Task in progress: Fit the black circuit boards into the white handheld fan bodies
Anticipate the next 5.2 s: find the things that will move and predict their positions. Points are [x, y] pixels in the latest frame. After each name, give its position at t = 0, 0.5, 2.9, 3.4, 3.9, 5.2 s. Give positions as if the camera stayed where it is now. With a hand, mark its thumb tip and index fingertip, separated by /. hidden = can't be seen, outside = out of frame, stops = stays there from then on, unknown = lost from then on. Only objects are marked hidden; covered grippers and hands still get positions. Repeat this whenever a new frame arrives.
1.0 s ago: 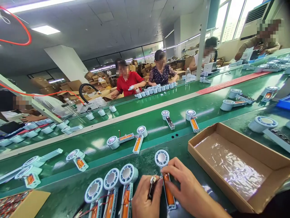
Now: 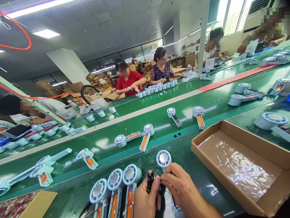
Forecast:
black circuit board: [150, 181] [155, 186] [155, 187] [154, 188] [156, 188] hidden
left hand: [161, 176]/[160, 190] [160, 182]/[159, 177] [159, 182]/[164, 189] [157, 183]/[163, 192] [159, 186]/[157, 174] unknown

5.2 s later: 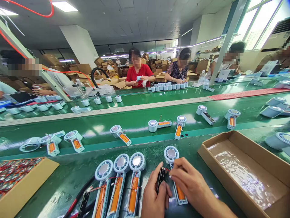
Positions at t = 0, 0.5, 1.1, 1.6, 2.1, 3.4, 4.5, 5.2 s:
black circuit board: hidden [161, 180] [162, 181] [160, 179] [160, 177] [165, 175] hidden [186, 172]
right hand: [176, 173]/[172, 179] [172, 166]/[170, 168] [171, 171]/[167, 175] [171, 174]/[167, 180] [171, 174]/[167, 179] [169, 173]/[167, 180] [169, 186]/[164, 185] [188, 174]/[194, 178]

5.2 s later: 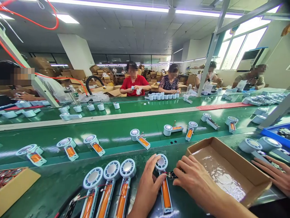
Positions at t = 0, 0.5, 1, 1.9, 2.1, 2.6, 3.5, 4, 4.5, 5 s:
black circuit board: [173, 176] [174, 177] [177, 186] [170, 181] [174, 188] [176, 188] [174, 191] [174, 192] [175, 192] [178, 193]
white handheld fan body: [164, 180] [164, 180] [167, 180] [167, 176] [169, 178] [170, 179] [170, 181] [169, 181] [171, 182] [174, 182]
left hand: [162, 173]/[160, 157] [162, 172]/[156, 154] [165, 174]/[158, 157] [165, 174]/[156, 156] [165, 174]/[159, 156] [167, 175]/[159, 156] [166, 177]/[161, 157] [164, 178]/[159, 158] [158, 174]/[156, 158] [157, 175]/[155, 162]
right hand: [174, 177]/[179, 180] [173, 180]/[167, 172] [175, 186]/[170, 176] [172, 187]/[169, 173] [185, 193]/[177, 179] [180, 203]/[174, 191] [176, 183]/[171, 188] [169, 187]/[169, 189] [173, 187]/[168, 186] [176, 187]/[169, 183]

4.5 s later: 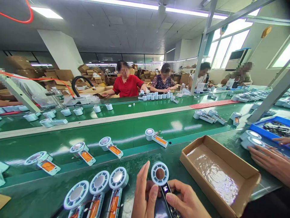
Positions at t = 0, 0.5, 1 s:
left hand: [152, 183]/[149, 165] [151, 184]/[149, 169] [167, 211]/[162, 179]

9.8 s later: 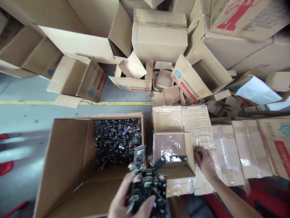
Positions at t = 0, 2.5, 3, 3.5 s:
handful of black circuit boards: hidden [106, 131] [102, 137] [94, 177]
left hand: [158, 187]/[147, 167] [110, 132]/[107, 121] [107, 139]/[101, 131] [102, 169]/[99, 163]

